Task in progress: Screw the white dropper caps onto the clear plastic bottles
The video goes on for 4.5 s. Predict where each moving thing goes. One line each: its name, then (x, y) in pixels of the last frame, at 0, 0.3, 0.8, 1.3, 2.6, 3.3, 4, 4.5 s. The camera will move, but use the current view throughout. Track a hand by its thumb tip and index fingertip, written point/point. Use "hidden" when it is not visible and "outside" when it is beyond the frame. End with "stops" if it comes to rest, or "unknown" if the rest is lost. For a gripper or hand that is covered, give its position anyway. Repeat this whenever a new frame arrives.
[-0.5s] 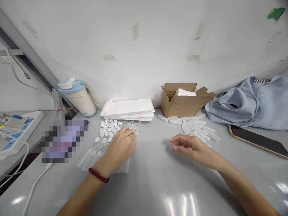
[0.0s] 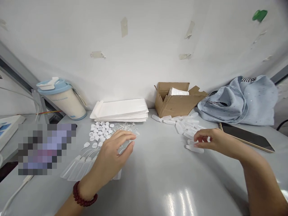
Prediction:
clear plastic bottle: (195, 149) (195, 150) (174, 151) (159, 164) (155, 164) (155, 160) (157, 160) (150, 159)
white dropper cap with thin strap: (136, 136) (136, 138) (142, 144) (155, 161) (150, 158) (152, 155) (156, 148) (148, 148)
left hand: (133, 141)/(137, 140) (133, 142)/(134, 145) (139, 147)/(142, 148) (152, 161)/(156, 165) (149, 159)/(151, 161) (153, 163)/(155, 161) (156, 167)/(161, 148) (147, 164)/(152, 147)
right hand: (193, 144)/(196, 146) (196, 149)/(197, 151) (175, 154)/(173, 153) (159, 172)/(154, 166) (151, 168)/(146, 162) (153, 165)/(151, 153) (159, 155)/(151, 147) (160, 149)/(154, 148)

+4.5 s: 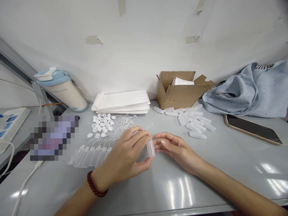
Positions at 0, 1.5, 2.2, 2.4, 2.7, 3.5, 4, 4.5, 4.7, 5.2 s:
clear plastic bottle: (151, 149) (126, 158) (126, 160) (126, 160) (126, 160) (126, 160) (126, 160) (126, 160) (126, 160) hidden
clear plastic bottle: (198, 136) (198, 136) (198, 136) (198, 136) (198, 136) (197, 135) (197, 134) (180, 135) (164, 140) (156, 146)
white dropper cap with thin strap: (149, 139) hidden (128, 149) (128, 149) (128, 149) (128, 149) (128, 149) (128, 149) hidden hidden
white dropper cap with thin strap: hidden hidden hidden hidden hidden (128, 122) (134, 129) (136, 132) (138, 137) (148, 143)
left hand: (148, 154)/(153, 138) (130, 163)/(134, 152) (126, 137)/(135, 134) (126, 135)/(135, 130) (127, 136)/(135, 132) (127, 125)/(128, 120) (134, 131)/(133, 132) (136, 133)/(135, 134) (138, 136)/(137, 139) (146, 144)/(149, 144)
right hand: (161, 140)/(155, 139) (162, 137)/(162, 142) (168, 132)/(168, 136) (169, 132)/(168, 136) (169, 132)/(168, 136) (182, 126)/(180, 127) (200, 136)/(189, 131) (181, 138)/(175, 134) (170, 144)/(169, 140) (160, 151)/(164, 149)

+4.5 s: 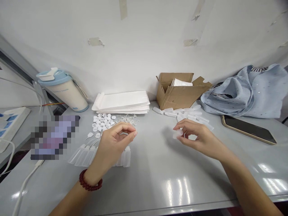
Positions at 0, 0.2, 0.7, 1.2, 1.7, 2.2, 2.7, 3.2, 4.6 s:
clear plastic bottle: (179, 134) (163, 139) (155, 145) (156, 146) (157, 146) (160, 142) (159, 146) (157, 151) (133, 159)
white dropper cap with thin strap: (136, 131) (138, 136) (147, 142) (150, 141) (157, 139) (158, 135) (158, 138) (156, 141) (133, 149)
left hand: (136, 132)/(135, 133) (139, 135)/(137, 138) (145, 142)/(149, 143) (147, 142)/(153, 144) (150, 148)/(159, 143) (150, 150)/(160, 147) (151, 151)/(161, 142) (157, 158)/(161, 144) (130, 166)/(135, 154)
right hand: (180, 137)/(174, 133) (169, 143)/(168, 139) (159, 150)/(163, 148) (156, 152)/(158, 145) (156, 152)/(152, 135) (158, 149)/(156, 136) (157, 150)/(156, 141) (156, 148)/(154, 144) (158, 142)/(157, 141)

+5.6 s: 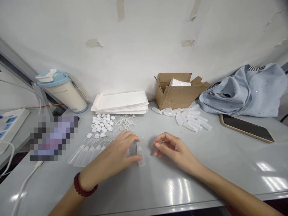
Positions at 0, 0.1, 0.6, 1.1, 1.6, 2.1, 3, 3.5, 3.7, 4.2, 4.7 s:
clear plastic bottle: (140, 157) (139, 157) (141, 157) (143, 155) (133, 158) stops
white dropper cap with thin strap: (139, 148) hidden hidden hidden hidden hidden hidden (132, 149) stops
left hand: (140, 155)/(140, 144) (143, 167)/(145, 148) (138, 163)/(143, 153) (138, 159)/(146, 147) (125, 165)/(138, 149) (124, 165)/(138, 151) (129, 165)/(139, 148) (124, 133)/(130, 131) (122, 134)/(131, 131) (118, 139)/(130, 132) (124, 125)/(127, 122)
right hand: (156, 143)/(156, 144) (155, 143)/(155, 144) (155, 143)/(156, 145) (150, 161)/(143, 158) (151, 160)/(144, 156) (143, 182)/(134, 162) (144, 180)/(136, 162) (160, 144)/(153, 136) (170, 130)/(164, 124) (177, 124)/(174, 120) (179, 123)/(175, 124)

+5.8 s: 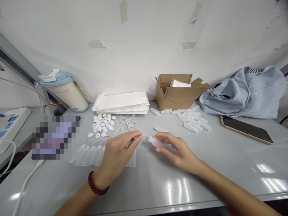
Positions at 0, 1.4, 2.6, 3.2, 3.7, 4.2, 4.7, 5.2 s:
clear plastic bottle: (156, 142) (156, 150) (138, 159) stops
clear plastic bottle: (161, 130) hidden (155, 141) (156, 142) (157, 142) (156, 142) stops
white dropper cap with thin strap: (145, 136) (155, 140) (140, 149) stops
white dropper cap with thin strap: hidden hidden hidden hidden hidden (125, 142) (125, 140) (141, 135)
left hand: (140, 137)/(142, 138) (156, 157)/(160, 142) (137, 167)/(145, 154) (140, 162)/(144, 151) (122, 137)/(123, 139) (123, 142)/(126, 145) (124, 141)/(124, 145) (139, 135)/(142, 138)
right hand: (158, 149)/(154, 138) (159, 148)/(149, 142) (158, 147)/(151, 145) (158, 146)/(151, 142) (159, 146)/(152, 139) (159, 146)/(152, 140) (159, 145)/(152, 140) (158, 144)/(155, 135)

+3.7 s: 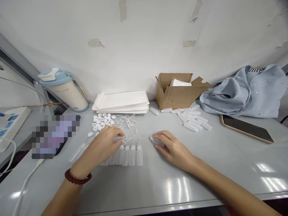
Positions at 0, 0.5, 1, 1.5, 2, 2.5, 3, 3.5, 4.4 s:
clear plastic bottle: (157, 142) (156, 141) (156, 141) (155, 140) (156, 142) (154, 149) (155, 149) (156, 146) (155, 150)
white dropper cap with thin strap: hidden (125, 141) (124, 139) (141, 134) (150, 139) (153, 141) (155, 141) (155, 136) (154, 139)
left hand: (122, 137)/(123, 138) (123, 141)/(125, 144) (124, 140)/(124, 145) (139, 134)/(142, 137) (149, 140)/(151, 140) (151, 143)/(154, 143) (149, 145)/(158, 144) (153, 149)/(157, 138) (156, 157)/(159, 140)
right hand: (159, 145)/(152, 139) (158, 145)/(152, 139) (159, 145)/(152, 139) (158, 144)/(155, 134) (158, 146)/(156, 136) (154, 153)/(151, 135) (154, 152)/(151, 139) (158, 145)/(150, 138) (156, 143)/(146, 139)

